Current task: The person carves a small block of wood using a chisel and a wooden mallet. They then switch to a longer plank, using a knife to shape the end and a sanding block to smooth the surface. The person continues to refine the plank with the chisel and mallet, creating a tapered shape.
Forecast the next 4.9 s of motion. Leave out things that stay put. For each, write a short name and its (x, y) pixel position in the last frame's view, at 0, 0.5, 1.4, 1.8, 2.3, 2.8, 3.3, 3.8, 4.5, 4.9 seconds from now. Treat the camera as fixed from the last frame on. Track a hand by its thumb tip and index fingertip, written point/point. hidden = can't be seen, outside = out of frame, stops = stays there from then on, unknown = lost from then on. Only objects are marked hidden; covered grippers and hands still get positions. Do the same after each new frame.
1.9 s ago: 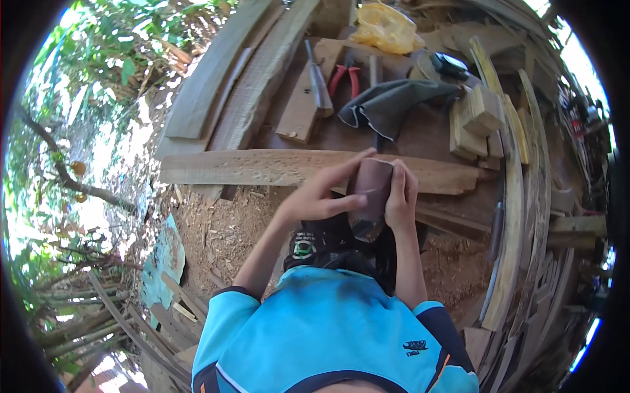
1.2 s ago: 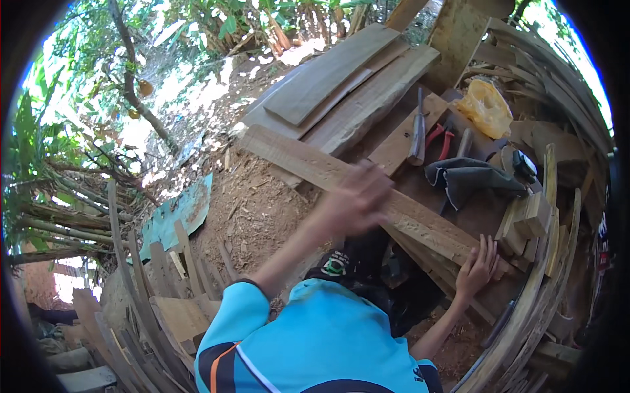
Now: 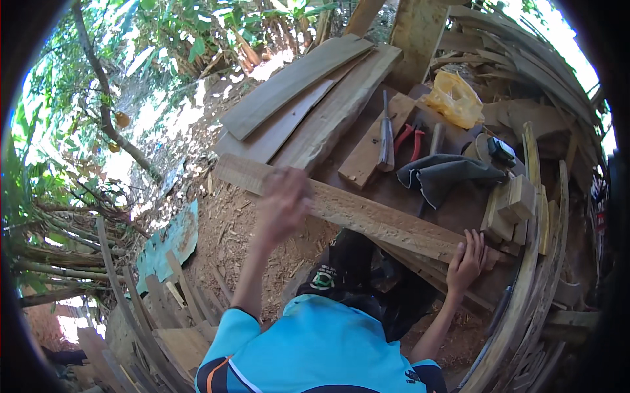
round sandpaper disc: (285, 182) (320, 192) (391, 232) (450, 246) (451, 247) (485, 265) (485, 266) (500, 271) (472, 252) (454, 250)
long wooden plank with jagged end: (360, 213) (361, 212) (365, 214) (365, 214) (365, 214) (372, 218) (367, 222) (368, 223) (344, 223) (354, 254)
left hand: (311, 202)/(306, 173) (338, 222)/(329, 184) (346, 181)/(342, 153) (275, 116)/(261, 93) (323, 200)/(336, 156) (329, 215)/(365, 194) (309, 206)/(342, 194) (307, 208)/(333, 199) (327, 227)/(349, 220) (329, 257)/(341, 249)
right hand: (463, 245)/(469, 231) (464, 243)/(469, 231) (401, 248)/(404, 223) (441, 257)/(456, 235) (441, 254)/(455, 237) (471, 265)/(473, 256) (485, 274)/(488, 262) (496, 277)/(493, 270) (462, 252)/(471, 229) (442, 256)/(452, 234)

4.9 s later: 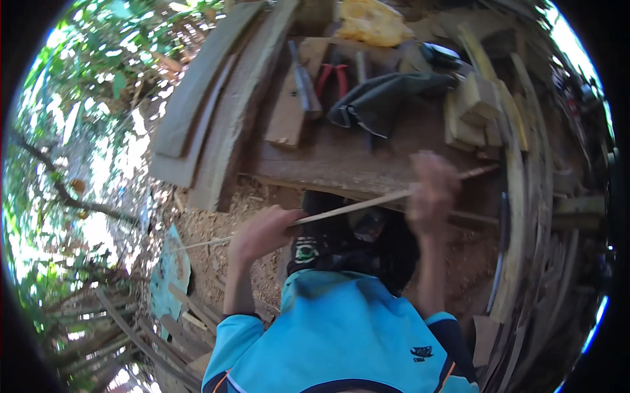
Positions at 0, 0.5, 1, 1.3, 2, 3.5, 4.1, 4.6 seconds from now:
round sandpaper disc: (425, 177) (377, 188) (464, 183) (444, 166) (314, 160) (336, 168) (371, 170) (337, 177)
long wooden plank with jagged end: (330, 213) (332, 207) (320, 190) (318, 157) (313, 155) (306, 165) (315, 171) (306, 172)
left hand: (295, 230)/(305, 217) (291, 228)/(301, 216) (283, 213)/(309, 169) (291, 184)/(303, 142) (295, 179)/(294, 133) (369, 210)/(352, 161) (395, 232)/(394, 173) (340, 223)/(349, 171)
right hand: (414, 187)/(416, 160) (369, 201)/(372, 193) (457, 192)/(469, 171) (430, 177)/(446, 154) (329, 181)/(325, 153) (401, 195)/(414, 155) (402, 192)/(412, 158) (399, 194)/(411, 160)

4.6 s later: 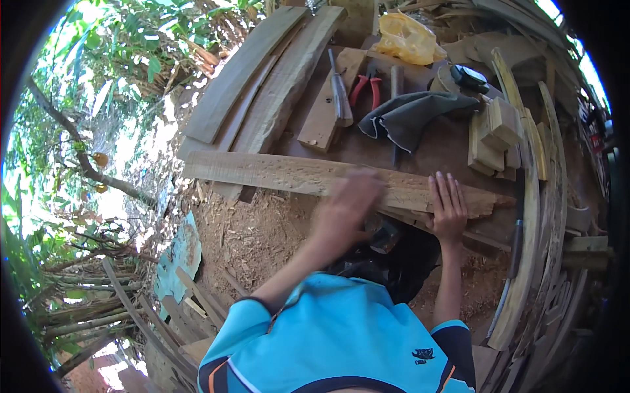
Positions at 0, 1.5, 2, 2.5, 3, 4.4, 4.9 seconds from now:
round sandpaper disc: (360, 184) (293, 104) stops
long wooden plank with jagged end: (330, 178) (373, 183) (368, 181) (376, 185) (377, 184) (325, 178) (346, 181)
dark grey-green cloth: (408, 115) (408, 115) (393, 115) (404, 243) (487, 205) (338, 170) (271, 161)
left hand: (357, 229)/(372, 179) (310, 142)/(312, 136) (316, 138)/(320, 133) (311, 137)/(314, 132) (311, 136)/(313, 132) (362, 218)/(374, 178) (287, 193)/(290, 153)
right hand: (416, 208)/(432, 177) (415, 209)/(431, 177) (425, 116)/(412, 101) (451, 228)/(436, 209) (498, 224)/(490, 206) (460, 190)/(463, 176) (458, 191)/(461, 180)

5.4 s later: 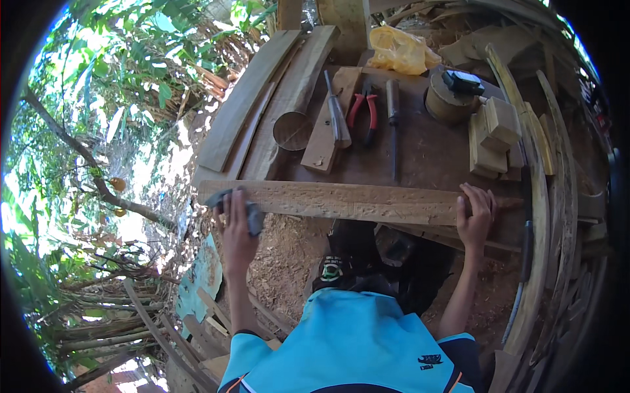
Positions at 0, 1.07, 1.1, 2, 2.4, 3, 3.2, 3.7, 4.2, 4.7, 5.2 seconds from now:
long wooden plank with jagged end: (349, 201) (358, 200) (355, 200) (376, 198) (343, 223) (297, 188) (326, 190) (346, 189) (351, 193) (329, 181) (330, 180)
dark grey-green cloth: (236, 208) (455, 210) (455, 209) (463, 200) (509, 222) (431, 167) (431, 167) (431, 167) (433, 102) (431, 118) (431, 118)
wide chisel with dark wooden handle: (528, 228) (528, 228) (528, 228) (528, 228) (528, 228) (528, 228) (528, 228) (528, 228) (528, 228) (530, 227) (537, 251)
left hand: (261, 221)/(253, 191) (351, 218)/(347, 185) (346, 218)/(343, 186) (319, 212)/(333, 178) (259, 220)/(264, 215) (215, 189)/(217, 187) (222, 181)/(226, 178) (351, 199)/(335, 188) (352, 202)/(336, 192) (371, 198)/(356, 180) (373, 193)/(360, 179)
right hand: (462, 199)/(464, 186) (447, 227)/(467, 199) (448, 226)/(466, 199) (469, 206)/(476, 191) (544, 228)/(547, 217) (424, 204)/(429, 189) (418, 207)/(422, 199) (421, 194)/(430, 166) (491, 161)/(509, 135) (525, 262)/(541, 254) (577, 307)/(576, 276)

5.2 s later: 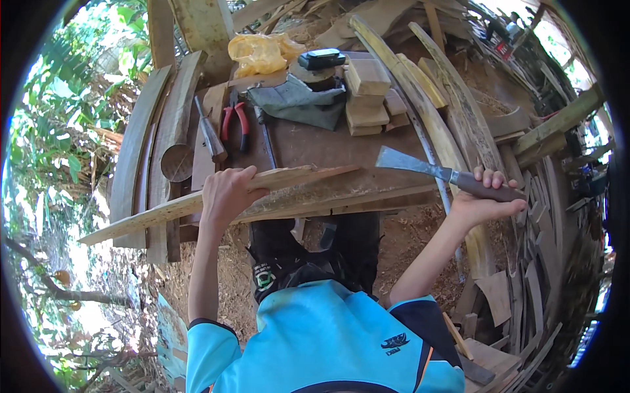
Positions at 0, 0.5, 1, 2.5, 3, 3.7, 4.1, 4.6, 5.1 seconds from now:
long wooden plank with jagged end: (222, 194) (220, 192) (217, 194) (221, 217) (215, 212) (227, 213) stops
wide chisel with dark wooden handle: (451, 177) (388, 147) (379, 149) (348, 136) (346, 120) (399, 113) (486, 166) (417, 133) (388, 127)
left hand: (265, 191)/(248, 182) (269, 190)/(249, 182) (269, 189)/(247, 179) (274, 219)/(259, 193) (290, 211)/(268, 178) (275, 219)/(273, 180) (271, 216)/(265, 188) stops
right hand: (527, 207)/(510, 181) (418, 110)/(432, 107) (384, 121)/(390, 136) (343, 111)/(349, 116) (337, 97)/(347, 104) (388, 94)/(404, 94) (488, 136)/(516, 139) (417, 108)/(424, 112) (375, 111)/(385, 112)

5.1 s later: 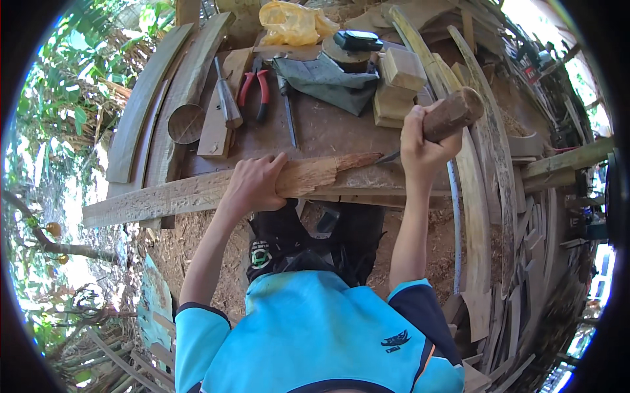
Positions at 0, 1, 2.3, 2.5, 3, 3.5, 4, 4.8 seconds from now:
long wooden plank with jagged end: (231, 187) (230, 185) (230, 162) (233, 176) (229, 185) (221, 190) (204, 191) (192, 195)
wide chisel with dark wooden handle: (425, 128) (418, 116) (452, 146) (452, 148) (445, 143) (433, 127) (380, 139) (391, 136)
left hand: (277, 197)/(278, 165) (278, 196)/(282, 162) (282, 165)/(269, 160) (282, 185)/(285, 156) (287, 199)/(290, 157) (295, 201)/(291, 156) (280, 169)/(287, 147) (239, 145)/(242, 133)
right hand: (412, 108)/(422, 110) (407, 99)/(415, 101) (459, 116)/(466, 127) (452, 121)/(463, 127) (435, 122)/(453, 117) (409, 111)/(419, 98) (341, 134)/(338, 108) (290, 119)/(293, 130)

